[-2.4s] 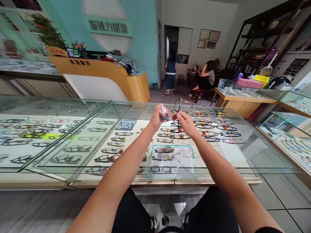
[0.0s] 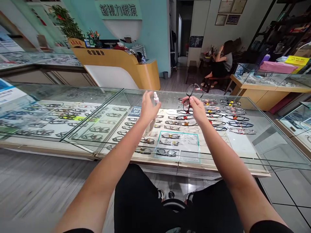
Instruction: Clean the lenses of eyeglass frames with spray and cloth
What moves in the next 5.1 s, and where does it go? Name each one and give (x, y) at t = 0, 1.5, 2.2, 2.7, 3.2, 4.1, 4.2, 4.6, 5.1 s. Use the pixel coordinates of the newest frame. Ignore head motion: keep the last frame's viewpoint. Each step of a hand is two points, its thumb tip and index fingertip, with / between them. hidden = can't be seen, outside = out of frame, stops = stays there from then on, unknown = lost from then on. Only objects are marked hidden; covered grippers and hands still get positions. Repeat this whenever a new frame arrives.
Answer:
black-framed eyeglasses: (189, 99) (185, 101) (187, 100) (190, 97) (198, 96) (191, 97) (191, 97) (189, 97) (197, 94)
beige cleaning cloth: (150, 124) (151, 121) (160, 108) (178, 103) (189, 99) (185, 109) (185, 109) (183, 105) (188, 104)
left hand: (159, 103)/(153, 94) (154, 114)/(148, 118) (159, 97)/(155, 97) (177, 93)/(173, 91) (191, 102)/(186, 101) (192, 104)/(190, 105) (192, 106)/(191, 107) (194, 106)/(190, 100) (189, 100)/(185, 104)
right hand: (189, 96)/(182, 102) (186, 99)/(178, 104) (187, 98)/(179, 102) (193, 94)/(185, 98) (198, 92)/(189, 96) (191, 96)/(184, 103) (191, 96)/(183, 102) (183, 100)/(182, 98) (191, 96)/(188, 94)

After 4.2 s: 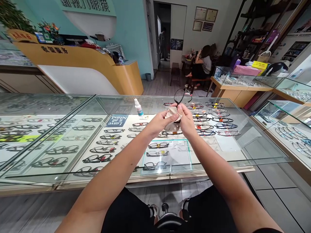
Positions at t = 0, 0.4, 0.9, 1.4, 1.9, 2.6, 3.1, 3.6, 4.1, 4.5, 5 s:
black-framed eyeglasses: (178, 105) (176, 104) (184, 101) (198, 96) (186, 99) (179, 101) (181, 101) (182, 102) (174, 103) (171, 102) (170, 103)
beige cleaning cloth: (173, 118) (170, 113) (176, 112) (181, 110) (177, 115) (176, 118) (177, 118) (176, 119) (173, 121) (169, 118) (171, 118)
left hand: (181, 115)/(179, 115) (182, 115)/(177, 107) (177, 108)/(172, 111) (172, 116)/(168, 118) (177, 115)/(172, 110) (182, 115)/(179, 115) (182, 114)/(177, 118) (184, 115)/(179, 113) (181, 111)/(179, 111) (172, 105)/(173, 110) (173, 106)/(172, 111)
right hand: (178, 104)/(170, 109) (170, 109)/(168, 105) (178, 104)/(175, 100) (191, 98)/(188, 96) (181, 103)/(177, 101) (176, 106)/(172, 103) (176, 105)/(173, 104) (177, 105)/(173, 104) (173, 105)/(166, 105) (170, 110)/(166, 105) (176, 109)/(177, 100)

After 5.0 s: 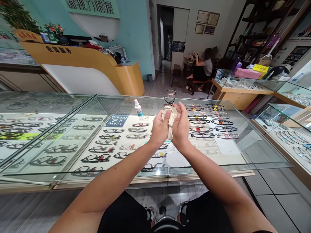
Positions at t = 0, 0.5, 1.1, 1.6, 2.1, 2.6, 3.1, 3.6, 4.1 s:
black-framed eyeglasses: (170, 105) (174, 106) (175, 107) (176, 107) (178, 106) (175, 107) (178, 105) stops
left hand: (172, 108)/(172, 113) (178, 112)/(176, 109) (177, 111)/(174, 109) (180, 116)/(178, 114) (174, 110)/(179, 112) (175, 108)/(176, 114) (180, 115)/(179, 115) (183, 121)/(181, 111) (180, 117)/(178, 111)
right hand: (176, 111)/(177, 102) (175, 108)/(173, 108) (174, 109)/(174, 110) (177, 106)/(175, 109) (178, 105)/(176, 107) (174, 108)/(175, 111) (179, 105)/(178, 107) (180, 104)/(177, 106) (177, 107)/(175, 107)

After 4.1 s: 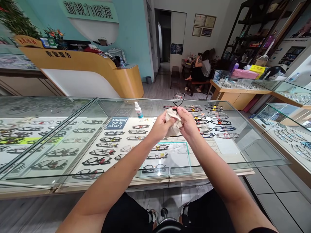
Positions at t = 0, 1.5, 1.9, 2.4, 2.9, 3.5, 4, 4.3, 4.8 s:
black-framed eyeglasses: (177, 107) (175, 109) (172, 114) (170, 115) (169, 115) (169, 114) (169, 113) (169, 113) (171, 115)
beige cleaning cloth: (173, 121) (164, 116) (161, 113) (163, 116) (162, 117) (163, 114) (163, 113) (164, 114) (165, 115)
left hand: (179, 118)/(177, 112) (160, 100)/(168, 107) (156, 96)/(164, 104) (172, 112)/(170, 109) (166, 107)/(167, 108) (165, 105)/(166, 106) (165, 105)/(166, 105) (166, 106)/(167, 106) (174, 117)/(169, 109)
right hand: (176, 108)/(174, 109) (176, 108)/(175, 110) (170, 114)/(169, 118) (169, 115)/(170, 121) (168, 116)/(169, 117) (174, 108)/(177, 117) (171, 115)/(169, 117) (168, 115)/(168, 117) (170, 118)/(168, 122)

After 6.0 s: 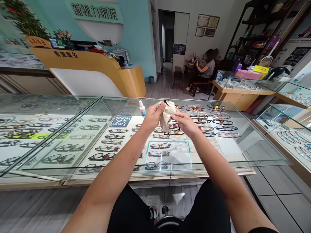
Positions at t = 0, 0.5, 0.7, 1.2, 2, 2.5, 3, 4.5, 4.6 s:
black-framed eyeglasses: (171, 115) (171, 118) (171, 114) (182, 106) (182, 105) (183, 64) (175, 58) (182, 58) (181, 58)
beige cleaning cloth: (167, 115) (167, 115) (166, 114) (157, 110) (163, 107) (154, 73) hidden (149, 71) (149, 71)
left hand: (168, 103)/(167, 112) (169, 105)/(166, 112) (163, 101)/(165, 110) (167, 105)/(156, 116) (179, 110)/(169, 92) (174, 73)/(154, 44) unknown
right hand: (171, 116)/(170, 121) (168, 119)/(167, 123) (172, 113)/(170, 118) (183, 104)/(181, 111) (181, 101)/(184, 112) (238, 45)/(220, 60) (188, 73)/(196, 53) (195, 71)/(203, 48) (194, 71)/(202, 49)

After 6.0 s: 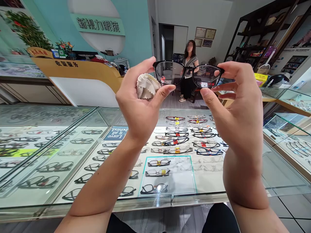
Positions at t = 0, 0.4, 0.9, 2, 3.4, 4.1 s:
black-framed eyeglasses: (189, 74) (191, 75) (186, 74) (182, 71) (183, 74) (181, 76)
left hand: (176, 87)/(157, 60) (179, 87)/(161, 62) (178, 89)/(155, 68) (173, 94)/(147, 56) (181, 91)/(152, 58) (175, 91)/(147, 62)
right hand: (202, 90)/(212, 68) (201, 90)/(213, 67) (202, 89)/(208, 68) (196, 86)/(206, 63) (194, 89)/(203, 69) (198, 88)/(206, 67)

